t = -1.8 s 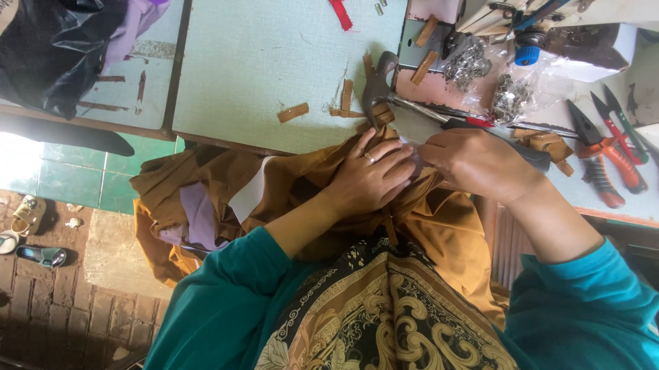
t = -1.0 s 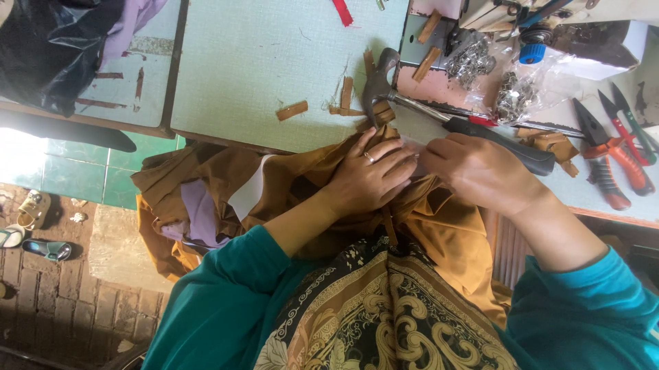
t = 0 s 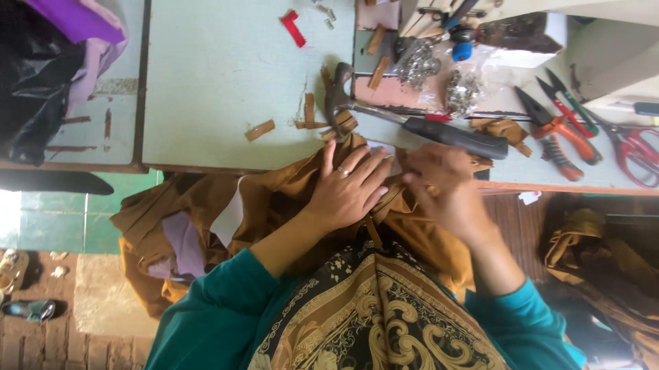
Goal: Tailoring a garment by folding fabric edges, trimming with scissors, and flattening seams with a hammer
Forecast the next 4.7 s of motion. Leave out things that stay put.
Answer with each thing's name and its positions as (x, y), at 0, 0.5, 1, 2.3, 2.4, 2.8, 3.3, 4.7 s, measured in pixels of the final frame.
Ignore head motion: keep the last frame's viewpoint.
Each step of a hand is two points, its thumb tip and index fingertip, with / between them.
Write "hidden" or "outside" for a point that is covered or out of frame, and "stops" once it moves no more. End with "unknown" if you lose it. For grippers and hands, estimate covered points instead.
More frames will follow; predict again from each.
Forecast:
brown trousers: (393, 206) (391, 208) (391, 211) (383, 213) (384, 212) (385, 211) (382, 211) (382, 217)
orange-handled pliers: (552, 129) (550, 129) (586, 151) (417, 211) (416, 209) (417, 206) (415, 200) (424, 195)
right hand: (405, 176)/(409, 162) (545, 154)/(568, 141) (572, 169)/(572, 152) (436, 217)/(419, 233) (434, 216)/(421, 232) (433, 214)/(421, 233) (423, 212)/(417, 232) (427, 225)/(438, 213)

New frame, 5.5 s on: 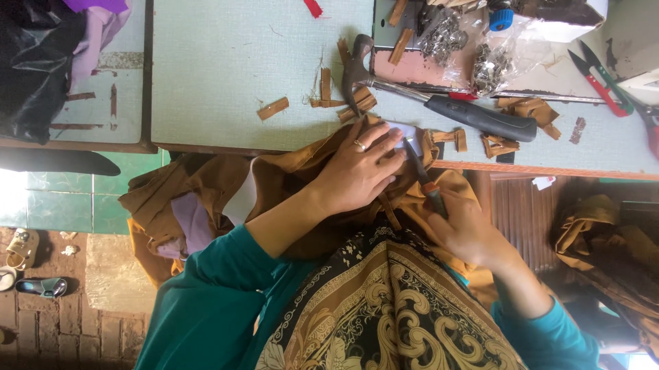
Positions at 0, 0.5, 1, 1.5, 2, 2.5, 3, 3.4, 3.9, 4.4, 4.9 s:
brown trousers: (396, 197) (403, 198) (408, 194) (426, 182) (420, 180) (420, 181) (424, 184) (420, 185) stops
claw hammer with black grip: (430, 101) (430, 101) (430, 101) (430, 101) (417, 94) (459, 147) (479, 165) (481, 166) (477, 172) (479, 170) (469, 172)
orange-handled pliers: (430, 188) (440, 190) (605, 117) (593, 102) (587, 105) stops
left hand: (391, 177)/(403, 157) (393, 179)/(405, 160) (401, 183)/(414, 147) (430, 197)/(413, 150) (428, 190)/(419, 144) (423, 189)/(417, 146) (425, 193)/(422, 148) (424, 202)/(422, 145) (414, 210)/(424, 148) stops
right hand: (425, 216)/(429, 209) (438, 215)/(437, 207) (585, 138)/(616, 128) (577, 118)/(606, 107) (416, 101)/(416, 88) (460, 155)/(451, 132) (478, 180)/(479, 152) (484, 182)/(483, 148) (474, 181)/(468, 149) (479, 180)/(476, 149) (489, 179)/(462, 155)

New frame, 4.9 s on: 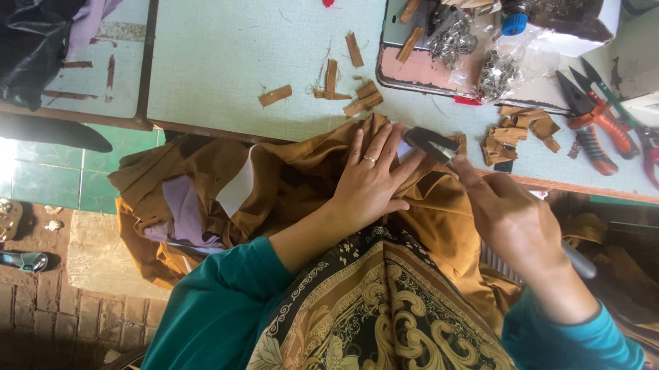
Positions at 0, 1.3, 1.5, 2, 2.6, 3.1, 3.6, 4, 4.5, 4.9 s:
brown trousers: (415, 189) (413, 189) (413, 189) (413, 190) (412, 191) (319, 165) (379, 182) (389, 177) (385, 179) (364, 180)
claw hammer with black grip: (468, 177) (471, 174) (475, 177) (469, 175) (413, 110) (322, 68) (339, 84) stops
left hand: (406, 211)/(426, 148) (404, 213)/(425, 148) (404, 213)/(425, 148) (404, 213)/(425, 149) (402, 212)/(421, 152) (396, 209)/(406, 166) (353, 166)/(394, 142) (416, 115)/(399, 125) (406, 111)/(386, 137) (379, 63)/(373, 93)
right hand: (487, 185)/(463, 159) (471, 187)/(467, 155) (472, 192)/(477, 162) (470, 189)/(467, 160) (418, 120)/(403, 97) (318, 69)/(300, 56) (385, 102)/(379, 71) (429, 155)/(437, 131) (431, 165)/(417, 166) (398, 190)/(393, 154)

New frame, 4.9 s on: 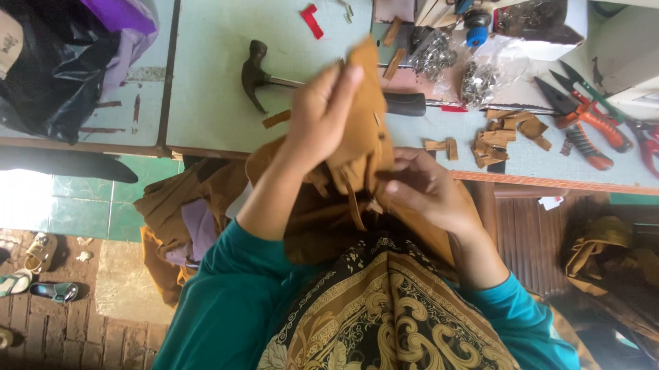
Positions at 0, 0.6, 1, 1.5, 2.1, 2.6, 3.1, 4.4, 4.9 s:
brown trousers: (355, 180) (358, 195) (360, 195) (362, 200) (351, 176) (355, 160) (336, 157) (371, 156) (398, 166)
left hand: (354, 74)/(355, 100) (380, 116)/(364, 134) (395, 119)/(382, 134) (398, 123)/(383, 134) (346, 29)/(322, 53) (336, 156)/(328, 131) (358, 204)/(377, 191) (398, 183)/(379, 142) (410, 132)/(409, 135)
right hand: (389, 188)/(383, 157) (414, 159)/(425, 152) (399, 165)/(407, 151) (403, 156)/(405, 159) (369, 196)/(373, 184) (379, 115)/(393, 138) (371, 83)/(367, 96) (395, 135)/(398, 145) (586, 129)/(590, 122)

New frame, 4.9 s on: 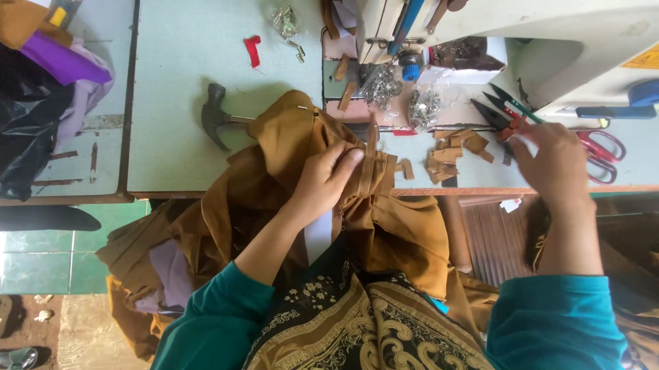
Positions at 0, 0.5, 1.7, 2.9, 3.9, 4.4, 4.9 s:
brown trousers: (355, 190) (346, 203) (337, 203) (331, 203) (330, 204) (350, 202) (338, 205)
red-handled scissors: (592, 149) (574, 146) (502, 200) (382, 186) (383, 182) (601, 159) (591, 152)
left hand: (361, 158)/(362, 161) (374, 176)/(375, 172) (368, 179)/(370, 172) (369, 175)/(367, 172) (372, 178)/(369, 171) (359, 161)/(367, 156) (287, 178)/(301, 169)
right hand: (517, 140)/(519, 133) (593, 163)/(582, 136) (512, 223)/(505, 190) (404, 202)/(414, 184) (408, 196)/(410, 173) (599, 182)/(605, 180) (586, 180)/(581, 151)

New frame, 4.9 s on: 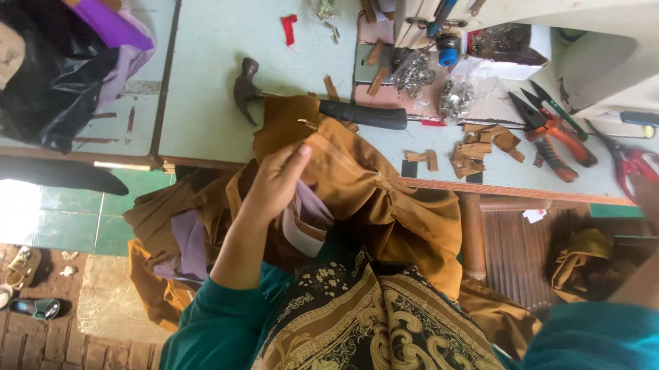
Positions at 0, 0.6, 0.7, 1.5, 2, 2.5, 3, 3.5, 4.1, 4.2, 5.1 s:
brown trousers: (350, 190) (330, 191) (329, 188) (344, 196) (350, 193) (363, 197) (368, 197) (349, 174) (341, 202) stops
red-handled scissors: (623, 159) (600, 157) stops
left hand: (302, 158)/(317, 152) (298, 151)/(308, 148) (299, 144)/(310, 143) (323, 155)/(341, 144) (324, 147)/(308, 152) (355, 168)/(356, 156) (359, 182)/(367, 156) (358, 207)/(350, 203) (365, 184)/(360, 177) (367, 184)/(365, 174) (356, 171)/(359, 178)
right hand: (615, 191)/(613, 160) (340, 168)/(340, 165) (346, 172)/(353, 169) (358, 177)/(349, 173) (352, 161)/(351, 165) (368, 149)/(368, 158) (363, 153)/(361, 176) (368, 139)/(370, 159) (373, 181)/(382, 179) (360, 183)/(372, 176) (365, 168)/(380, 160)

